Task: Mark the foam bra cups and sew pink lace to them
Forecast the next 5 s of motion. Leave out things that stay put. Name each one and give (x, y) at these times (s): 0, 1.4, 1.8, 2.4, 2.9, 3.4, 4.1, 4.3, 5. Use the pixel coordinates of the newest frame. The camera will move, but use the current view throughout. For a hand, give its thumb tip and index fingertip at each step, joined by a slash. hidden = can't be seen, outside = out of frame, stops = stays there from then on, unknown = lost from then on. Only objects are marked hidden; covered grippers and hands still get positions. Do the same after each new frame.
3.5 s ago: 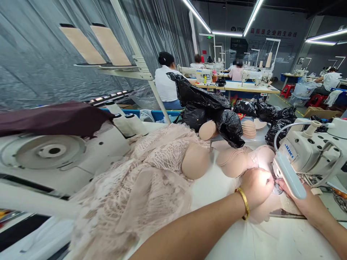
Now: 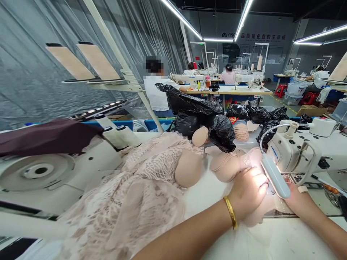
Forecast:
pink lace piece: (253, 162) (246, 180) (246, 181) (249, 172) (248, 168) (254, 181) (268, 238) (270, 245) (274, 244)
beige foam bra cup: (260, 206) (266, 201) (268, 202) (267, 203) (265, 202) (266, 205) outside outside (286, 252)
left hand: (262, 183)/(263, 190) (265, 210)/(262, 211) (268, 212)/(265, 211) (265, 200)/(260, 200) (262, 192)/(258, 195) (259, 206)/(267, 199) (254, 236)/(264, 228) (254, 230)/(259, 225) (276, 250)/(274, 225)
right hand: (273, 185)/(274, 187) (283, 213)/(279, 222) (285, 215)/(277, 221) (279, 201)/(272, 206) (279, 198)/(274, 205) (276, 201)/(268, 195) outside/(289, 213) outside/(289, 216) (300, 254)/(292, 211)

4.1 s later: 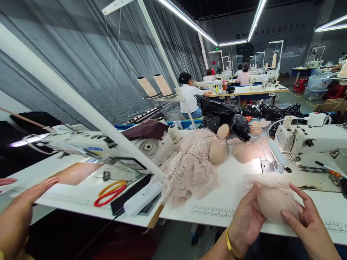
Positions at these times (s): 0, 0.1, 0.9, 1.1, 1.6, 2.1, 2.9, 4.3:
pink lace piece: (269, 191) (270, 196) (273, 195) (277, 198) (276, 195) (275, 200) (280, 201) (279, 203)
beige foam bra cup: (275, 204) (277, 204) (281, 199) (283, 202) (284, 201) (282, 206) (276, 189) (273, 185)
left hand: (259, 185)/(267, 186) (259, 183)/(264, 184) (271, 190)/(273, 183) (271, 188)/(278, 185) (273, 185)/(278, 182) (283, 220)/(282, 214) (267, 194)/(264, 195) (261, 192)/(264, 195)
right hand: (284, 205)/(288, 183) (285, 208)/(288, 185) (290, 200)/(291, 183) (291, 203)/(295, 185) (290, 201)/(295, 184) (286, 206)/(280, 191) unknown

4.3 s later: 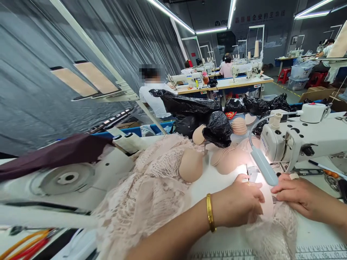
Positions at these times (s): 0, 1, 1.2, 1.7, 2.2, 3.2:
pink lace piece: (275, 230) (257, 254) (261, 254) outside outside outside
beige foam bra cup: (266, 202) (255, 224) (257, 230) (258, 234) (262, 242) (265, 246)
black thread snips: (309, 172) (298, 182) (283, 220) (275, 213) (329, 219) hidden
left hand: (252, 216)/(256, 221) (256, 210)/(253, 207) (258, 210)/(262, 200) (258, 213)/(263, 215) (263, 222)/(271, 217) (261, 220)/(267, 225)
right hand: (283, 197)/(276, 206) (303, 184)/(299, 188) (277, 216)/(271, 198) (270, 213)/(260, 199) (312, 217)/(311, 194) (274, 220)/(263, 203)

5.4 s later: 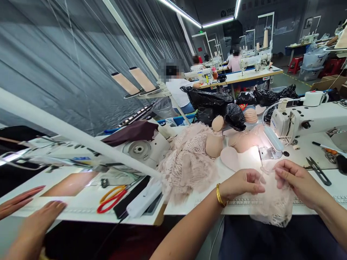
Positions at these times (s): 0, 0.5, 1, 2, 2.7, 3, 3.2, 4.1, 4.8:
pink lace piece: (274, 201) (267, 199) (264, 192) (258, 182) (256, 186) (253, 184) stops
beige foam bra cup: hidden hidden hidden (246, 156) (222, 140) (225, 133) (216, 123) (208, 140) (208, 140)
left hand: (267, 187)/(263, 181) (264, 170)/(258, 176) (247, 161)/(245, 159) (242, 147)/(240, 151) (234, 149)/(234, 143) (233, 139)/(234, 134) (223, 130)/(219, 126) (242, 151)/(243, 142) (233, 142)/(236, 139)

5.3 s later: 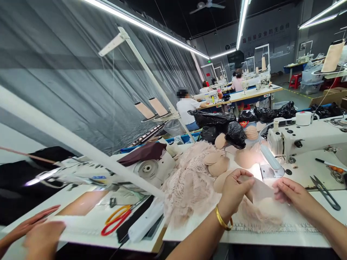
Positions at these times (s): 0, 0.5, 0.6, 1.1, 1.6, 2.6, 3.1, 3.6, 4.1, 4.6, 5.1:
pink lace piece: (263, 212) (266, 200) (265, 199) (252, 171) (252, 173) (252, 172) (255, 163) (257, 161) (257, 160) (258, 159) (263, 158)
beige foam bra cup: (260, 194) (263, 221) (266, 224) (268, 175) (273, 182) stops
left hand: (254, 180)/(251, 177) (272, 213)/(272, 189) (269, 212)/(270, 198) (269, 190)/(268, 193) (268, 185)/(267, 189) (274, 184)/(269, 188) (274, 178)/(271, 178) unknown
right hand: (278, 180)/(274, 190) (274, 199)/(274, 205) (278, 200)/(274, 204) (278, 183)/(271, 186) (289, 186)/(278, 188) (288, 185)/(278, 187) (286, 178)/(286, 185) (286, 181)/(284, 187) (286, 180)/(286, 187) (287, 181)/(280, 183) (283, 178)/(281, 182)

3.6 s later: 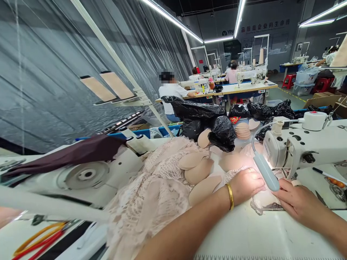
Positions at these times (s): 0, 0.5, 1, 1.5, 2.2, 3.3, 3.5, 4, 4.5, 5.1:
pink lace piece: (247, 168) (248, 166) (248, 166) (255, 165) (253, 215) (268, 244) (270, 245) (288, 257) (288, 232) (289, 230)
beige foam bra cup: (266, 198) (266, 198) (266, 198) (266, 196) (261, 216) (276, 253) (277, 256) (284, 233) (278, 213) (280, 209)
right hand: (280, 195)/(277, 202) (280, 194)/(280, 203) (281, 195)/(272, 196) (278, 193)/(274, 197) (274, 220)/(273, 196) (287, 245)/(286, 211) (284, 246)/(286, 210) (282, 214)/(273, 218) (284, 196)/(272, 200) (287, 192)/(274, 193)

